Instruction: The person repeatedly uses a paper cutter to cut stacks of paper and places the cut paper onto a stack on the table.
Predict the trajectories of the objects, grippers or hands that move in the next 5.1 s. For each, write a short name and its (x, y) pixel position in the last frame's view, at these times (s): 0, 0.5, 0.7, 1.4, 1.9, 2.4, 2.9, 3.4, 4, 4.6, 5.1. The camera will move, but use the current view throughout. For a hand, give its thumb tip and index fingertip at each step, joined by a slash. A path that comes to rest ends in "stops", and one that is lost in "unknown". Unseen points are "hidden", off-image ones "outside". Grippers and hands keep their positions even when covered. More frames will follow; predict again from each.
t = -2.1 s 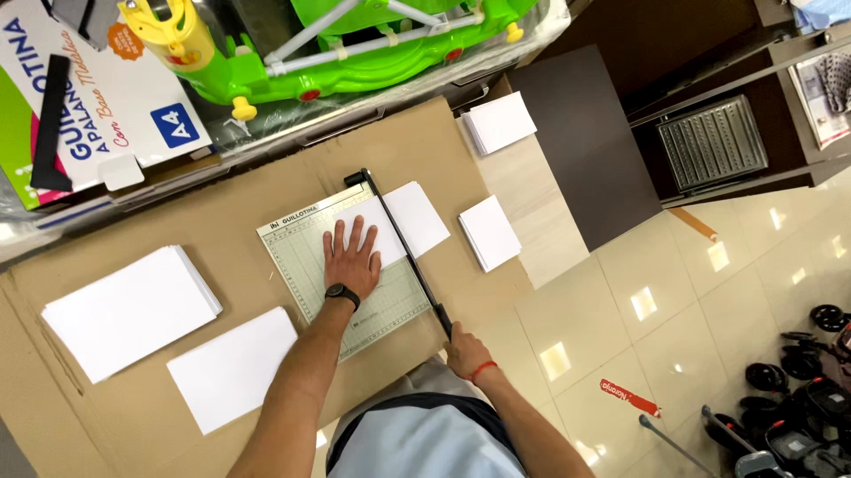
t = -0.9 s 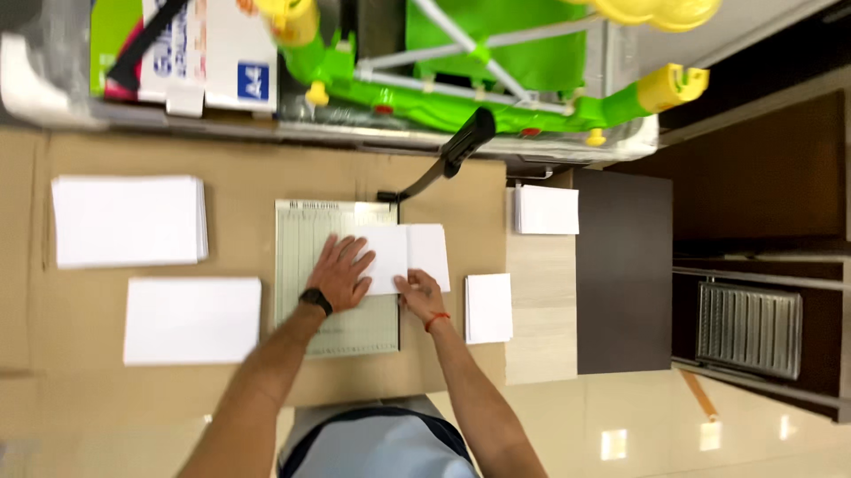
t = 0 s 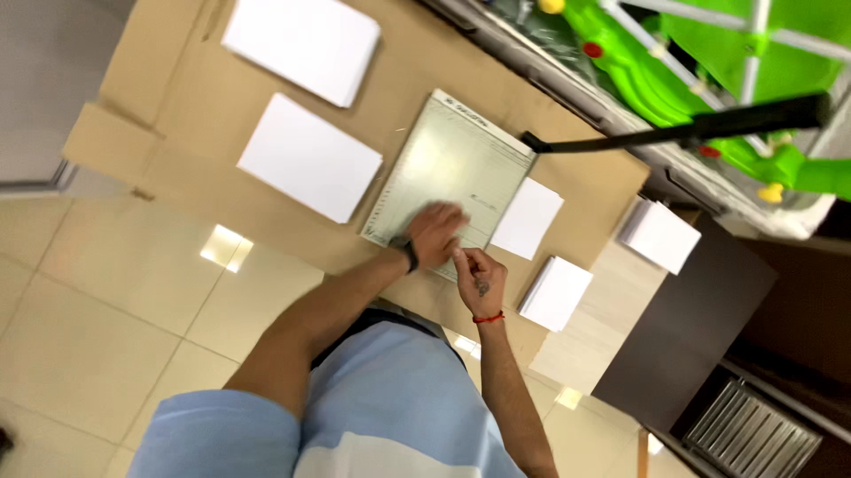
left hand: (457, 242)/(469, 219) (308, 246)/(317, 237) (294, 232)/(300, 217) (266, 183)/(251, 148) (261, 179)/(257, 157) (274, 186)/(284, 156) (257, 173)/(246, 152) (272, 163)/(274, 155) (273, 163)/(271, 149) (269, 160)/(255, 147) (275, 163)/(267, 155)
right hand: (455, 248)/(452, 254) (305, 202)/(311, 185) (301, 204)/(307, 162) (308, 202)/(314, 155) (301, 201)/(314, 147) (295, 168)/(324, 141) (282, 193)/(314, 140) (271, 182)/(315, 139) (283, 158)/(315, 138) (275, 155)/(310, 135) (273, 159)/(316, 134)

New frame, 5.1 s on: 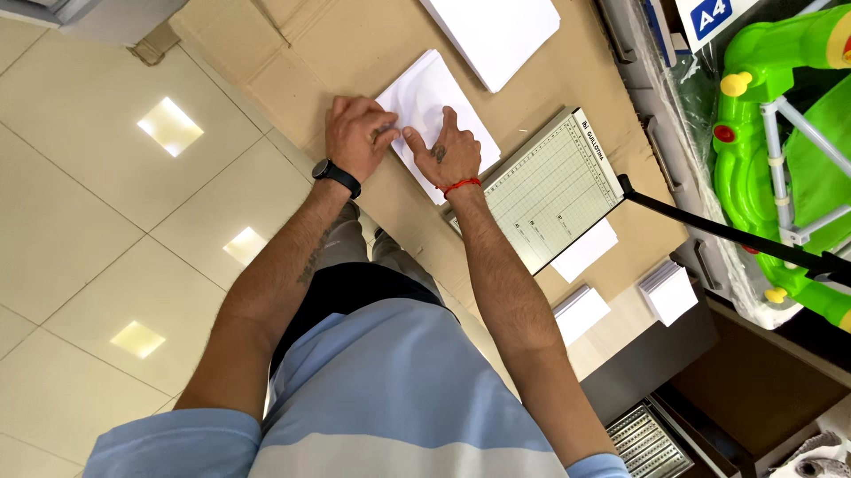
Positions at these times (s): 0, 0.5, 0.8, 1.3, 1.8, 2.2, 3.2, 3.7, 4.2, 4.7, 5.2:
bundle of white paper sheets: (437, 123) (437, 124) (438, 125) (436, 125) (435, 126) (434, 126) (522, 242) (525, 239) (534, 240) (501, 244) (568, 248)
left hand: (400, 130)/(397, 119) (401, 131)/(406, 124) (399, 130)/(405, 124) (394, 126)/(399, 124) (398, 110)/(393, 103) (405, 98)/(401, 85) (514, 208)/(527, 214) (515, 211)/(523, 212) (530, 202)/(529, 183) (524, 249)/(515, 246) (541, 233)/(575, 244)
right hand: (404, 128)/(444, 112) (404, 128)/(444, 112) (407, 127)/(446, 111) (407, 127)/(444, 114) (389, 168)/(432, 117) (394, 166)/(432, 125) (529, 272)/(537, 263) (535, 268)/(541, 260) (551, 270)/(559, 266) (514, 279)/(532, 263) (561, 272)/(553, 277)

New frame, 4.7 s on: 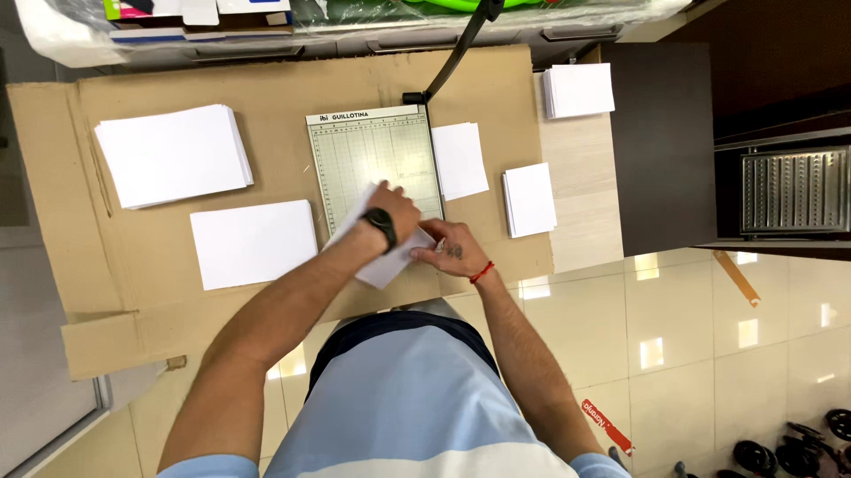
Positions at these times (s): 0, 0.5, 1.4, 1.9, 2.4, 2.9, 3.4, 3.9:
black paper cutter lever: (465, 42) (465, 42) (465, 42) (465, 42) (465, 42) (465, 42) (465, 42) (483, 22)
bundle of white paper sheets: (383, 242) (442, 177) (437, 161) stops
left hand: (406, 222)/(408, 224) (410, 196)/(440, 171) (414, 182)/(414, 156) stops
right hand: (411, 253)/(415, 227) (462, 196)/(464, 205) (459, 175)/(462, 184) (458, 175)/(460, 183) (459, 176)/(461, 184) (458, 191)/(461, 207) (470, 111)/(550, 51) outside

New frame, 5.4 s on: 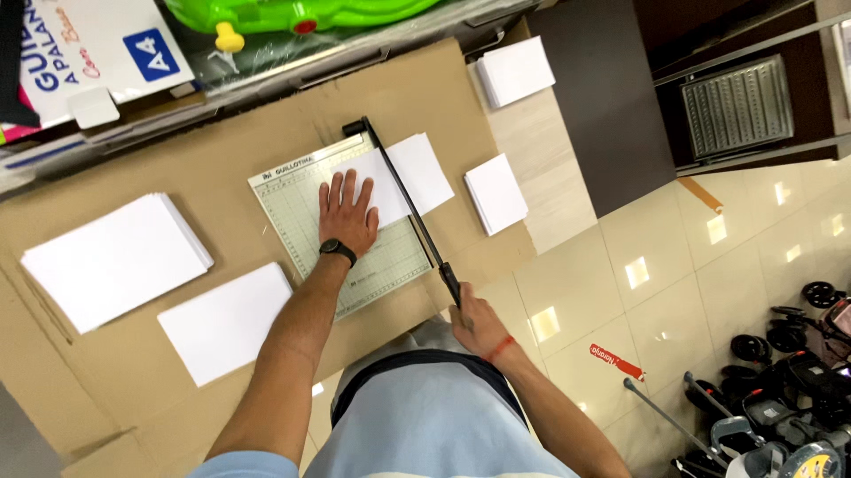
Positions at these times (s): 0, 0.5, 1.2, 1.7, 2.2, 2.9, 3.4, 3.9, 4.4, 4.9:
black paper cutter lever: (414, 212) (401, 55) (375, 92) stops
bundle of white paper sheets: (391, 183) (390, 181) (393, 186) (412, 186) (478, 281) (361, 281) (344, 280) (488, 215) (480, 188) (480, 188)
left hand: (377, 208)/(372, 179) (372, 206)/(368, 177) (393, 204)/(383, 178) (412, 191)/(405, 153) (466, 291)/(461, 256) (323, 287)/(331, 279) (315, 282)/(322, 272) (373, 265)/(366, 253) (367, 265)/(365, 260) (375, 326)/(370, 318)
right hand: (448, 310)/(455, 296) (396, 19)/outside (406, 204)/(405, 204) (462, 229)/(463, 228) (476, 297)/(477, 297) (394, 271)/(384, 268) (365, 273)/(363, 269) (498, 229)/(494, 240) (487, 274)/(486, 281) (385, 306)/(399, 306)

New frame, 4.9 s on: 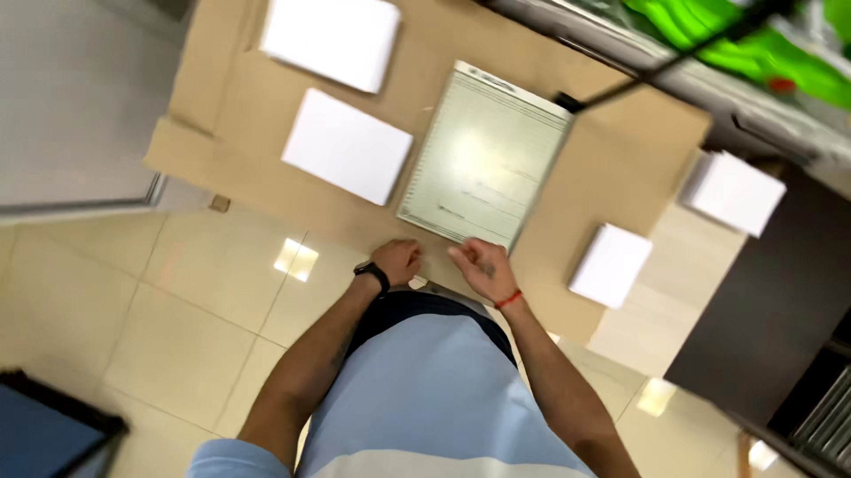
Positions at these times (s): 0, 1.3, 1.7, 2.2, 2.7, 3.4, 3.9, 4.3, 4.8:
bundle of white paper sheets: (346, 146) (346, 137) (336, 134) (339, 133) (342, 133) (354, 139) (424, 167) (489, 227) (503, 207)
left hand: (421, 260)/(422, 252) (306, 184)/(281, 156) (307, 182)/(283, 153) (309, 180)/(286, 152) (308, 180)/(286, 153) (309, 185)/(283, 156) (384, 196)/(377, 157) (453, 203)/(457, 203) (466, 196)/(475, 194)
right hand: (451, 248)/(459, 261) (333, 176)/(335, 144) (329, 165)/(323, 134) (322, 171)/(322, 128) (325, 165)/(328, 126) (337, 151)/(341, 132) (449, 179)/(451, 164) (521, 249)/(532, 244) (530, 227)/(534, 219)

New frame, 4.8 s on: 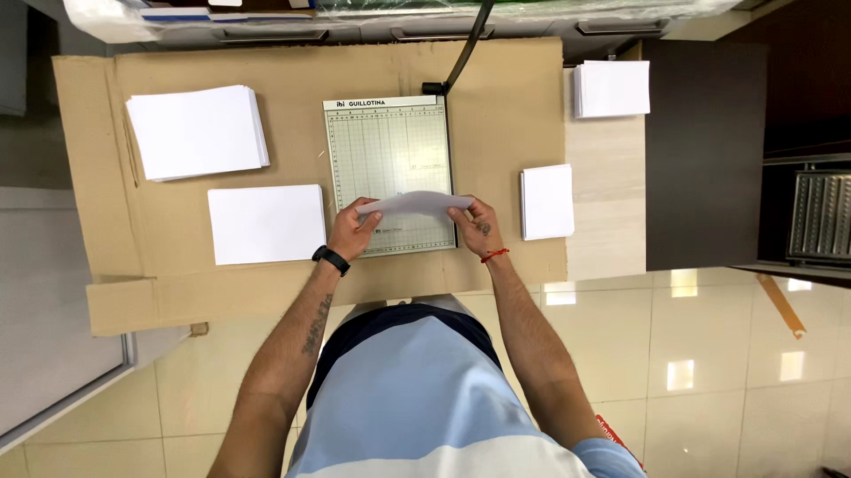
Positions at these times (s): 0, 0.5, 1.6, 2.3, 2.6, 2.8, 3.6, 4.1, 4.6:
black paper cutter lever: (471, 42) (471, 42) (471, 42) (471, 42) (471, 42) (471, 42) (471, 42) (471, 42) (479, 131)
bundle of white paper sheets: (414, 204) (435, 182) (453, 158) (452, 159) (452, 157) (453, 157) (453, 155) (450, 152) (444, 148)
left hand: (378, 212)/(385, 206) (398, 186)/(392, 165) (422, 168)/(422, 144) (422, 169)/(423, 144) (422, 168)/(422, 144) (422, 168)/(423, 143) (433, 170)/(428, 138) (442, 167)/(439, 133) (435, 164)/(431, 131)
right hand: (447, 208)/(445, 200) (465, 174)/(469, 180) (479, 151)/(482, 155) (479, 151)/(481, 156) (479, 149)/(482, 153) (479, 148)/(482, 153) (490, 194)/(489, 196) (502, 90)/(523, 63) (490, 182)/(506, 176)

